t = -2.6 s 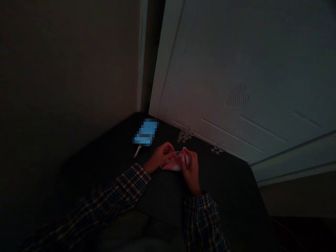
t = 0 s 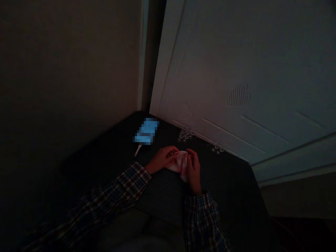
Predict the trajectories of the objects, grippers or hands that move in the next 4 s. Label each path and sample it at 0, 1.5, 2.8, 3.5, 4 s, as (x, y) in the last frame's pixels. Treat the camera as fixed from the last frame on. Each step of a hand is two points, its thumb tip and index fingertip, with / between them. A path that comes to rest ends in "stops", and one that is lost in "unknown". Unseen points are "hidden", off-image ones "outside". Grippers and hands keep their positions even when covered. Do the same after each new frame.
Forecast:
right hand: (190, 156)/(187, 151) (192, 157)/(185, 156) (192, 156)/(188, 160) (181, 159)/(179, 155) (180, 160)/(178, 157)

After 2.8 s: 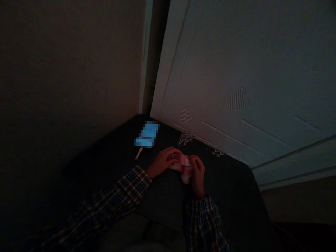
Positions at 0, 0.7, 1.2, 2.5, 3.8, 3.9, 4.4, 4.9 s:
pink cloth: (184, 167) (183, 166) (184, 167) (188, 164) (187, 157) (186, 157) (191, 156) (191, 155)
left hand: (177, 160)/(182, 155) (180, 162)/(183, 156) (182, 162)/(183, 157) (187, 167)/(184, 170) (185, 152)/(184, 156) (185, 151)/(184, 156) (185, 152)/(182, 161) (188, 160)/(186, 164)
right hand: (193, 159)/(190, 163) (182, 162)/(180, 158) (181, 163)/(179, 160) (196, 156)/(189, 162) (188, 156)/(187, 154) (190, 155)/(189, 154) (198, 152)/(195, 151) (193, 153)/(191, 154)

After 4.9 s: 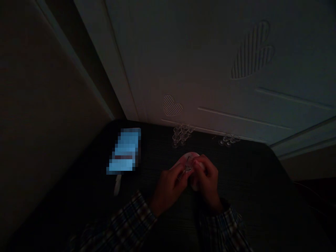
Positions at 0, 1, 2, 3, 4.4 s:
small metal ring puzzle: (188, 165) (186, 162) (188, 160) (188, 156) (189, 157)
left hand: (189, 174)/(189, 179) (178, 157)/(181, 171) (181, 159)/(187, 164) (185, 162)/(184, 159) (184, 162)/(185, 159)
right hand: (195, 163)/(192, 165) (195, 163)/(193, 166) (200, 159)/(195, 159) (199, 156)/(196, 157) (199, 155)/(197, 156)

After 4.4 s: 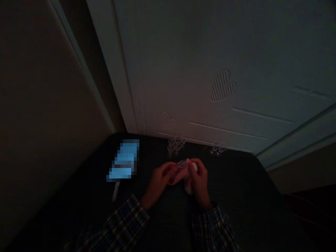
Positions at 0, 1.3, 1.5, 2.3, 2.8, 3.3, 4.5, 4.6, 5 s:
pink cloth: (184, 173) (185, 173) (185, 173) (185, 174) (182, 174) (181, 175) (181, 174) (180, 175) (177, 176)
small metal ring puzzle: (182, 165) (182, 165) (183, 164) (182, 165) (179, 165) (178, 167) (179, 166) (178, 167) (175, 167)
right hand: (190, 162)/(188, 164) (191, 162)/(189, 163) (191, 162)/(189, 164) (190, 163)/(189, 164) (187, 164)/(186, 166) (185, 167)/(184, 168) (184, 167)/(183, 168) (184, 167)/(182, 167) (180, 172)/(177, 170)

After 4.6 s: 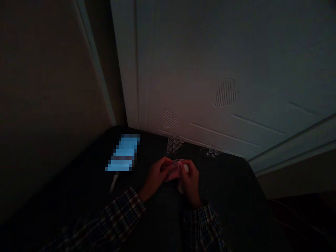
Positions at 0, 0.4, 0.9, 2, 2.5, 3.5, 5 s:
pink cloth: (177, 172) (175, 173) (173, 173) (183, 169) stops
right hand: (182, 164)/(180, 165) (178, 169)/(175, 167) (176, 171)/(173, 168) (191, 162)/(187, 161) (190, 162)/(186, 162) stops

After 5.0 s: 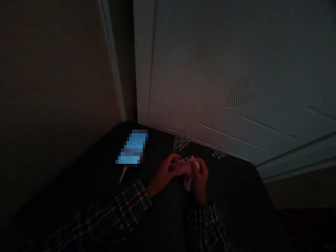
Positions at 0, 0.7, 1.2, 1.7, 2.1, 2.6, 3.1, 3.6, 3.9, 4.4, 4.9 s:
left hand: (181, 167)/(181, 158) (182, 168)/(182, 161) (182, 166)/(181, 161) (183, 166)/(179, 173) (182, 166)/(181, 160) (182, 166)/(181, 163) (183, 167)/(182, 168) (181, 165)/(180, 163) (181, 164)/(180, 168) (180, 163)/(180, 159) (177, 159)/(179, 163)

